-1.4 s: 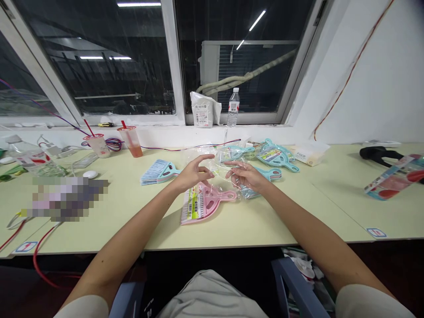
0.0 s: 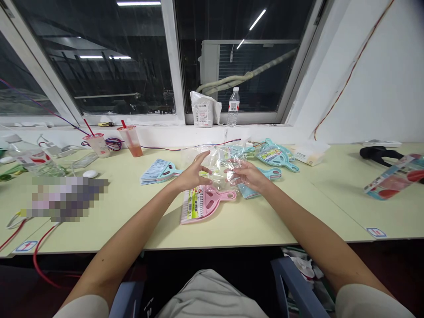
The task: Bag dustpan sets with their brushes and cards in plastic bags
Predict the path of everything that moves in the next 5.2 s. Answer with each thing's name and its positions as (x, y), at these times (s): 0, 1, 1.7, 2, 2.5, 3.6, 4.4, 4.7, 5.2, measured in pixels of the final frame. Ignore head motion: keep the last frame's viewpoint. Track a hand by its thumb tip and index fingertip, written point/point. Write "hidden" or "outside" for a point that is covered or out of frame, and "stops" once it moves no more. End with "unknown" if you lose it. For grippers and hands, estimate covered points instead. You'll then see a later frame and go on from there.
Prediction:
clear plastic bag: (221, 168) (218, 176) (218, 177) (219, 178) (223, 176) (235, 163) (229, 186) (230, 188) (229, 182)
pink dustpan set with brush and card: (204, 202) (204, 202) (204, 202) (204, 202) (204, 202) (190, 198) (191, 191) (198, 197) (206, 185)
left hand: (213, 184)/(215, 152) (210, 162)/(202, 159) (210, 163)/(207, 163) (212, 165)/(208, 168) (219, 172)/(211, 174) (212, 188)/(205, 193) (212, 184)/(206, 189) (219, 188)/(211, 193) (198, 167)/(194, 163)
right hand: (233, 170)/(228, 162) (229, 177)/(222, 167) (229, 177)/(222, 167) (230, 174)/(224, 164) (232, 172)/(227, 163) (251, 161)/(244, 158) (228, 177)/(222, 174) (224, 183)/(219, 179) (233, 176)/(229, 171)

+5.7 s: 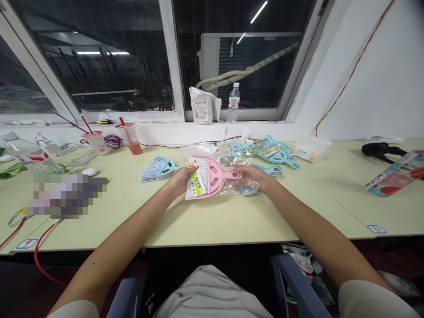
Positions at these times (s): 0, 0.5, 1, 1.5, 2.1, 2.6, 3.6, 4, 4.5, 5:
clear plastic bag: (231, 178) (228, 181) (226, 181) (224, 176) (220, 172) (217, 169) (216, 168) (217, 168) (217, 170) (213, 185)
pink dustpan set with brush and card: (207, 178) (211, 180) (211, 180) (213, 173) (214, 169) (213, 166) (216, 167) (217, 167) (218, 168) (215, 182)
left hand: (199, 169)/(202, 169) (205, 172)/(207, 172) (198, 167)/(205, 168) (194, 163)/(204, 165) (195, 164)/(203, 161) (195, 162)/(199, 161) (204, 171)/(202, 167) (199, 171)/(197, 168) (197, 173)/(196, 171) (193, 166)/(192, 160)
right hand: (233, 170)/(227, 166) (230, 175)/(223, 170) (229, 176)/(222, 171) (232, 165)/(226, 168) (237, 162)/(232, 166) (237, 166)/(231, 167) (238, 166)/(241, 167) (239, 166)/(244, 167) (239, 167)/(243, 167) (235, 171)/(241, 172)

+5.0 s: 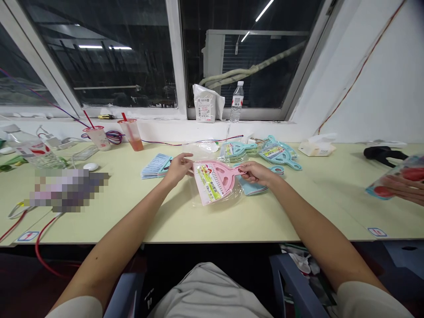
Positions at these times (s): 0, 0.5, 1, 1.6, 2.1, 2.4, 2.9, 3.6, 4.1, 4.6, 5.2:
clear plastic bag: (215, 183) (216, 181) (217, 179) (215, 179) (215, 165) (215, 171) (210, 177) (205, 197) stops
pink dustpan set with brush and card: (217, 180) (218, 179) (219, 177) (218, 177) (219, 163) (219, 169) (212, 176) (207, 195) stops
left hand: (195, 164)/(194, 158) (194, 166)/(198, 161) (192, 163)/(196, 158) (188, 163)/(190, 163) (199, 167)/(192, 162) (196, 164)/(193, 163) (195, 171)/(195, 174) (200, 182)/(200, 183) (201, 182)/(202, 181) (201, 180)/(202, 177) (204, 181)/(206, 178)
right hand: (237, 170)/(243, 172) (239, 169)/(244, 171) (240, 169)/(245, 170) (240, 168)/(245, 169) (242, 165)/(247, 165) (239, 167)/(246, 167) (232, 173)/(238, 175) (225, 211)/(232, 218) (225, 179)/(217, 181) (219, 186)/(211, 185) (226, 175)/(220, 174)

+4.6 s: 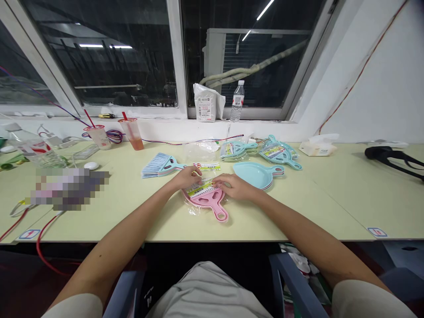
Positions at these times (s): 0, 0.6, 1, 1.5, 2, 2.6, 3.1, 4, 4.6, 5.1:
pink dustpan set with brush and card: (207, 195) (208, 195) (206, 194) (207, 195) (208, 195) (209, 195) (210, 197) (211, 202) stops
left hand: (201, 180)/(202, 176) (204, 181)/(206, 177) (202, 179)/(200, 176) (199, 180)/(196, 180) (198, 180)/(198, 172) (197, 180)/(198, 179) (197, 182)/(209, 184) (200, 189)/(211, 190) (204, 191)/(210, 194) (202, 191)/(207, 195)
right hand: (219, 185)/(211, 184) (226, 174)/(220, 173) (218, 179)/(210, 177) (211, 180)/(213, 184) (217, 179)/(218, 184) (219, 178)/(212, 172) (221, 180)/(213, 182) (223, 185)/(218, 188) (217, 190)/(214, 195) (223, 188)/(225, 192)

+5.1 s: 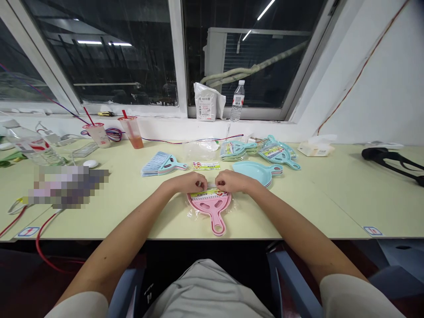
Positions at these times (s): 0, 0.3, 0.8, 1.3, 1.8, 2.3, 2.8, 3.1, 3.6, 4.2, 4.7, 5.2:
left hand: (201, 190)/(207, 193) (201, 190)/(211, 191) (199, 191)/(204, 194) (190, 190)/(193, 191) (187, 191)/(192, 195) (191, 191)/(199, 194) (187, 190)/(193, 196) (185, 192)/(191, 195) (186, 192)/(190, 195) (185, 194)/(186, 194) (193, 183)/(198, 184) (205, 208)/(209, 204)
right hand: (222, 187)/(224, 191) (219, 187)/(220, 191) (227, 186)/(227, 187) (229, 184)/(229, 185) (230, 185)/(229, 184) (230, 185)/(229, 185) (229, 185)/(229, 184) (229, 185)/(229, 184) (229, 183)/(227, 180) (223, 178)/(223, 178) (276, 175)/(264, 166) (275, 177)/(268, 173)

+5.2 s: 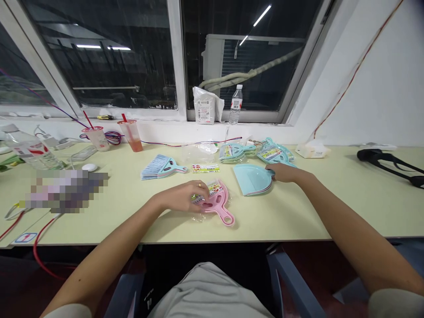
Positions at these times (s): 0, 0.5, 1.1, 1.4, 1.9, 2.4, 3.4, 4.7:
clear plastic bag: (208, 199) (212, 192) (211, 180) (228, 171) (243, 173) (242, 176) (241, 171) (241, 171)
pink dustpan set with brush and card: (211, 198) (216, 193) (216, 174) (232, 166) (246, 173) (245, 176) (243, 171) (243, 171)
stack of nested dustpans: (253, 182) (253, 182) (212, 202) (197, 206) (193, 200) (193, 200) (193, 202) (195, 207)
light blue dustpan: (252, 178) (252, 179) (211, 199) (197, 201) (193, 196) (193, 196) (192, 198) (196, 181)
small blue brush: (162, 166) (162, 166) (162, 166) (162, 166) (162, 166) (162, 166) (159, 164) (189, 169)
left hand: (206, 211)/(209, 206) (232, 228)/(236, 222) (247, 172)/(236, 170) (261, 162)/(249, 158) (274, 180)/(269, 175) (219, 156)/(219, 161) (180, 170)/(185, 168) (213, 176)/(221, 175)
right hand: (274, 179)/(267, 175) (274, 180)/(269, 177) (234, 198)/(234, 195) (216, 202)/(211, 184) (294, 163)/(290, 165) (247, 193)/(240, 181) (214, 201)/(209, 185) (218, 173)/(218, 173)

